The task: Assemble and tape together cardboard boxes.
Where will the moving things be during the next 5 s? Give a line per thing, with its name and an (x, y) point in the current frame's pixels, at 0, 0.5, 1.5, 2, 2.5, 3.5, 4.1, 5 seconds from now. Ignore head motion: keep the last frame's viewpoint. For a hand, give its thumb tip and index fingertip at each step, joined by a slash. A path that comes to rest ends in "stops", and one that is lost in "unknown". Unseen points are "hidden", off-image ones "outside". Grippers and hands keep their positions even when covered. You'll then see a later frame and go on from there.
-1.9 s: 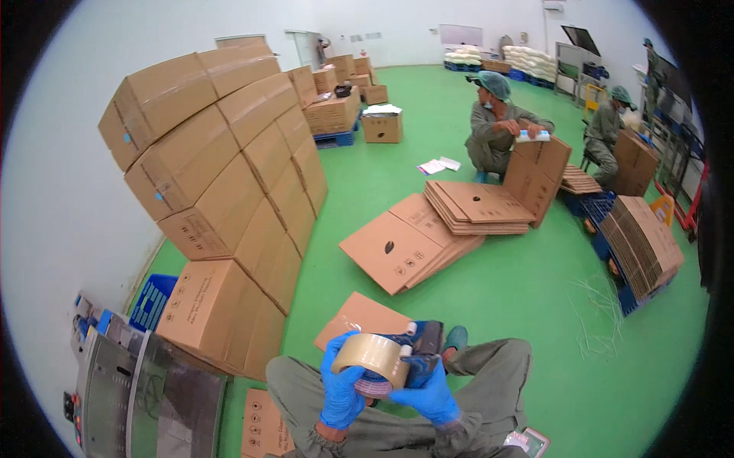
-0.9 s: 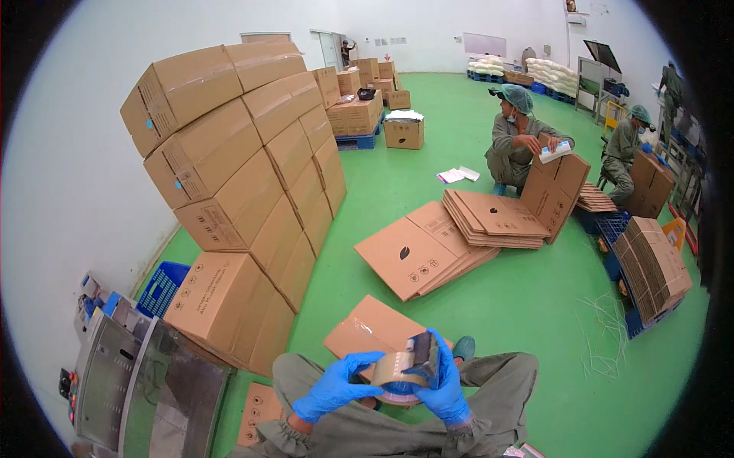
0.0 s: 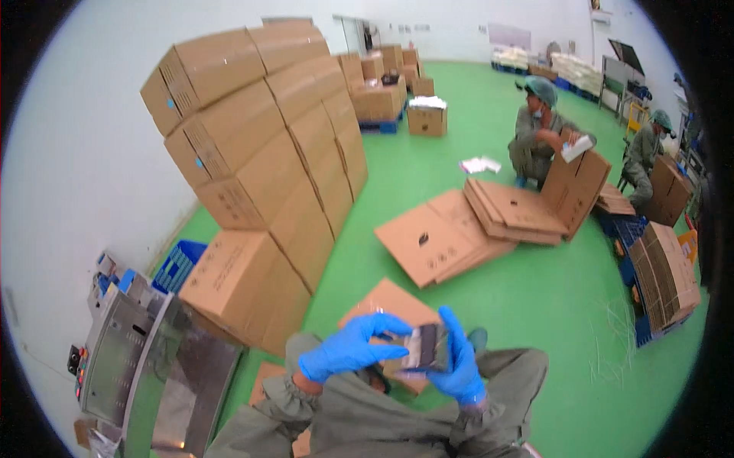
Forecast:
blue tape dispenser with tape roll: (422, 349) (423, 335) (414, 356) (413, 361) (404, 369) (434, 359) (453, 364) (434, 371)
left hand: (401, 354)/(407, 330) (422, 354)/(414, 315) (392, 352)/(398, 341) (385, 353)/(387, 347) (378, 360)/(379, 357) (382, 327)/(387, 312) (370, 327)/(363, 349) (391, 358)/(391, 354)
right hand: (414, 374)/(442, 310) (421, 355)/(448, 305) (424, 372)/(432, 326) (421, 375)/(424, 328) (417, 375)/(415, 335) (424, 372)/(450, 321) (454, 355)/(469, 323) (456, 359)/(454, 332)

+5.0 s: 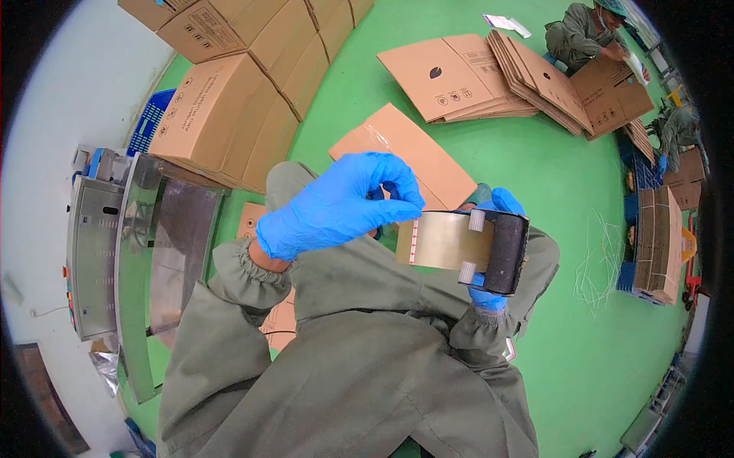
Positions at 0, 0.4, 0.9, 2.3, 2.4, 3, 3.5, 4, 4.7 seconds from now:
blue tape dispenser with tape roll: (464, 244) (463, 243) (453, 227) (455, 244) (455, 244) (451, 230) (452, 236) (449, 239) (433, 225)
left hand: (410, 214)/(409, 208) (409, 216)/(409, 210) (402, 235)/(400, 231) (405, 222)/(412, 203) (405, 212)/(410, 194) (398, 207)/(404, 196) (396, 208)/(400, 199) (400, 218)/(398, 212) (389, 216)/(385, 216)
right hand: (492, 234)/(493, 193) (486, 228)/(491, 190) (450, 230)/(483, 188) (434, 264)/(485, 196) (437, 259)/(486, 196) (437, 240)/(481, 188) (440, 238)/(480, 192) (440, 242)/(479, 193) (435, 238)/(461, 184)

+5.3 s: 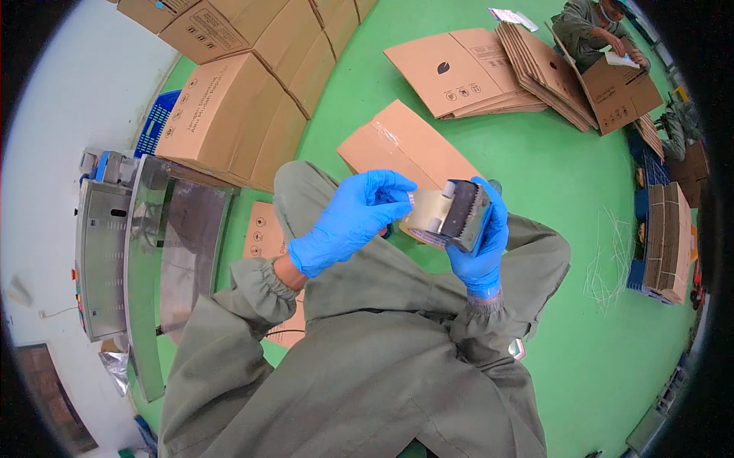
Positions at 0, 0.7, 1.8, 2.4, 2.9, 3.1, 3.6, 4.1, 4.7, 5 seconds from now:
blue tape dispenser with tape roll: (447, 216) (434, 218) (417, 171) (382, 143) (382, 141) (440, 193) (459, 228) (459, 237) (439, 239) (439, 249)
brown cardboard box: (407, 152) (407, 152) (407, 152) (419, 193) (411, 172) (417, 176) (413, 170) (418, 164) (286, 33) (106, 69)
left hand: (408, 210)/(407, 195) (411, 198)/(412, 197) (366, 87)/(356, 102) (382, 149)/(374, 154) (385, 120)/(371, 138) (386, 118)/(372, 137) (377, 108)/(362, 125) (398, 124)/(379, 129) (310, 117)/(239, 70) (129, 131)/(84, 180)
right hand: (446, 230)/(475, 179) (449, 232)/(459, 182) (433, 198)/(426, 154) (397, 158)/(388, 134) (392, 154)/(384, 138) (444, 205)/(442, 200) (462, 242)/(460, 217) (457, 232)/(450, 223) (437, 243)/(442, 219) (443, 260)/(440, 238)

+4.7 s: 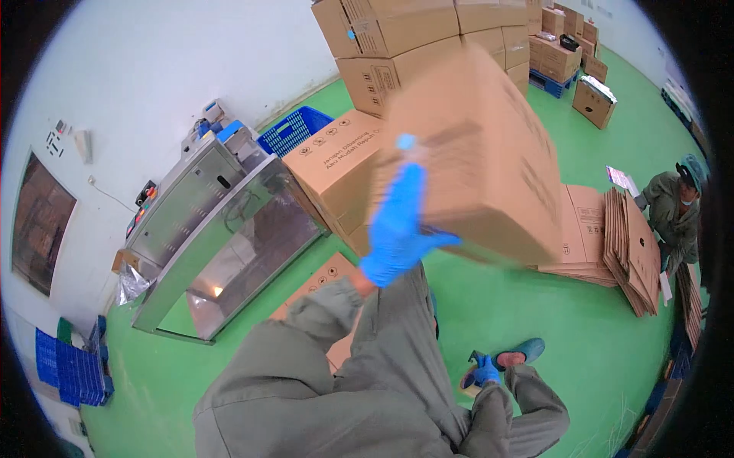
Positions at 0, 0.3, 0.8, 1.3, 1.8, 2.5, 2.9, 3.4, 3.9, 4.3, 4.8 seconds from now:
blue tape dispenser with tape roll: (474, 373) (469, 381) (473, 383) (472, 385) (468, 382) (465, 382) (460, 379) (456, 371) (460, 369) (493, 356) (504, 321)
brown cardboard box: (470, 160) (315, 76) (323, 91) (337, 110) (330, 116) (351, 118) stops
brown cardboard box: hidden (590, 234) (590, 234) (590, 234) (590, 234) (590, 234) (590, 234) (593, 235) (566, 251) (527, 207) (463, 274)
left hand: (450, 237)/(424, 171) (309, 147)/(242, 149) (323, 129)/(278, 139) (329, 145)/(291, 149) (315, 143)/(286, 147) (317, 153)/(289, 152) (494, 204)/(480, 209) (558, 302)/(570, 268) (539, 249)/(540, 251) (512, 238)/(509, 233) (443, 255)/(450, 257)
right hand: (471, 375)/(486, 357) (466, 392)/(475, 373) (466, 395)/(475, 374) (466, 391)/(475, 371) (460, 389)/(459, 371) (464, 385)/(476, 366) (457, 387)/(469, 369) (451, 379)/(470, 364) (460, 371)/(476, 360) (493, 357)/(513, 344) (491, 319)/(519, 302)

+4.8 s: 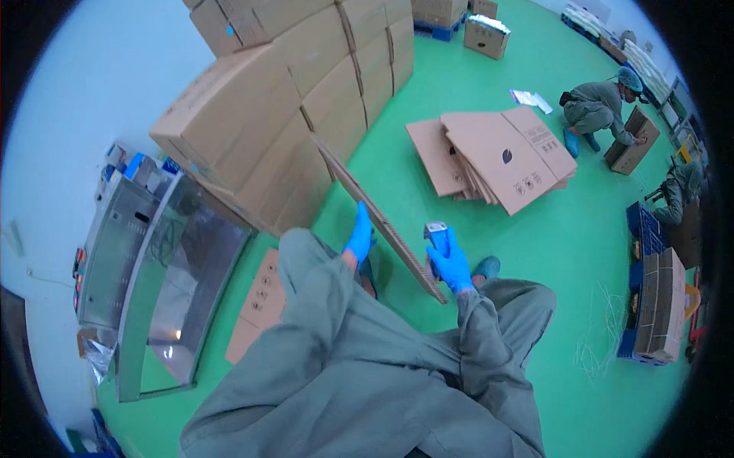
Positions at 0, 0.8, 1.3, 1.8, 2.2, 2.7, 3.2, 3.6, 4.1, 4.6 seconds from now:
blue tape dispenser with tape roll: (437, 246) (470, 206) (456, 243) (387, 234) (412, 226) (478, 164) (470, 193) (468, 194) (451, 226) (443, 231)
brown cardboard box: (378, 220) (402, 205) (411, 222) (401, 232) (408, 233) (407, 229) (401, 233) (399, 229) (394, 230) (393, 228)
left hand: (351, 210)/(359, 209) (371, 232)/(350, 204) (413, 297)/(383, 275) (379, 223)/(334, 186) (378, 244)/(343, 191) (411, 268)/(376, 230) (414, 253)/(375, 217) (412, 262)/(380, 215) (385, 234)/(374, 214) (407, 219)/(405, 195)
right hand: (423, 250)/(443, 223) (461, 229)/(481, 199) (453, 253)/(473, 229) (397, 248)/(398, 223) (409, 240)/(426, 218) (476, 178)/(493, 164) (470, 196)/(485, 193) (467, 199)/(481, 195) (453, 233)/(468, 220) (443, 241)/(455, 221)

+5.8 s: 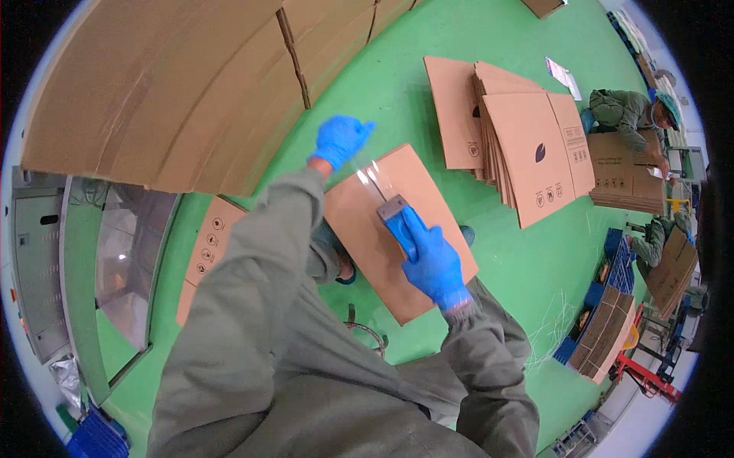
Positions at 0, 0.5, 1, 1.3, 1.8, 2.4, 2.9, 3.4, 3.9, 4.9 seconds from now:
blue tape dispenser with tape roll: (398, 223) (382, 206) (420, 263) (441, 308) (421, 299) (393, 303) (396, 291) (393, 292) (418, 288) (411, 297)
brown cardboard box: (398, 232) (403, 235) (403, 234) (409, 238) (401, 234) (499, 147) hidden hidden hidden hidden
left hand: (379, 131)/(361, 144) (361, 161)/(340, 156) (387, 156)/(358, 167) (386, 152)/(356, 162) (387, 159)/(355, 162) (445, 231)/(514, 139) unknown
right hand: (415, 256)/(416, 208) (390, 231)/(384, 193) (422, 281)/(421, 263) (445, 329)/(444, 302) (423, 306)/(418, 285) (394, 322)/(395, 297) (393, 306)/(396, 277) (389, 306)/(397, 278) (414, 311)/(414, 278) (408, 308)/(411, 290)

